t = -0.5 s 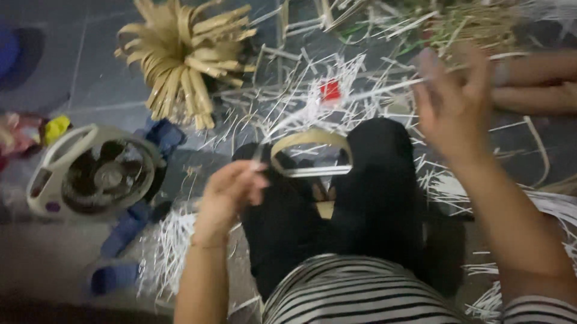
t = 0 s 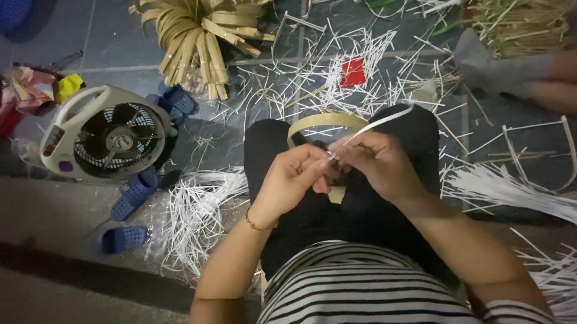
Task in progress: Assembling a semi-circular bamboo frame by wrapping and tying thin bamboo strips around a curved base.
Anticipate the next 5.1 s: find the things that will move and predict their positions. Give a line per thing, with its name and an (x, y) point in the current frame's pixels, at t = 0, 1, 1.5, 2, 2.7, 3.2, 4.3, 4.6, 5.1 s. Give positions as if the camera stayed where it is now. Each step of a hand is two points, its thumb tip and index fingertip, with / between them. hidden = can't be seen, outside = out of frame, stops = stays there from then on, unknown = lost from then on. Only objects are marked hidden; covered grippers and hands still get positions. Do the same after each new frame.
semi-circular tan bamboo frame: (328, 121) (336, 142) (336, 141) (345, 151) (339, 148) (333, 153) (329, 154) (343, 155) (339, 151)
long thin white strip: (379, 121) (405, 174) (405, 175) (331, 107) (334, 150) (371, 183) (359, 203) (396, 153) (337, 157)
left hand: (325, 163)/(330, 164) (325, 152)/(325, 137) (325, 152)/(329, 132) (331, 159)/(329, 146) (331, 156)/(333, 143) (323, 166)/(324, 155) (332, 164)/(330, 152) (334, 167)/(336, 146) (333, 161)/(336, 147)
right hand: (343, 150)/(334, 152) (347, 173)/(344, 174) (343, 171)/(340, 171) (331, 128)/(346, 128) (338, 174)/(336, 177) (345, 149)/(349, 147) (341, 173)/(337, 163) (338, 127)/(342, 128) (348, 174)/(343, 169)

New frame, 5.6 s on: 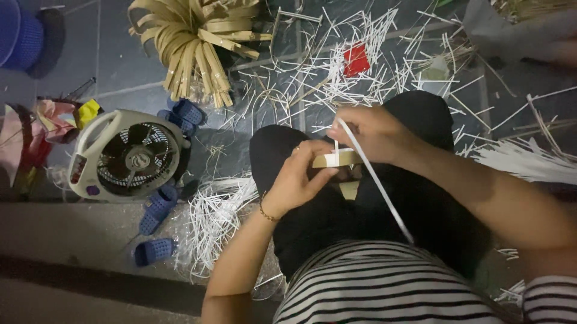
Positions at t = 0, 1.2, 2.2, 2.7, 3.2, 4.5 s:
semi-circular tan bamboo frame: (339, 159) (344, 156) (340, 150) (336, 149) (337, 144) (338, 144)
long thin white strip: (365, 162) (325, 170) (329, 188) (330, 148) (333, 197) (346, 194)
left hand: (333, 170)/(331, 151) (332, 168)/(334, 149) (324, 164)/(311, 141) (317, 159)/(317, 143) (323, 153)/(325, 141) (328, 155)/(330, 143)
right hand: (330, 134)/(339, 135) (336, 125)/(338, 126) (305, 130)/(311, 128) (309, 131)/(317, 131) (329, 179)/(324, 174) (341, 173)/(337, 167)

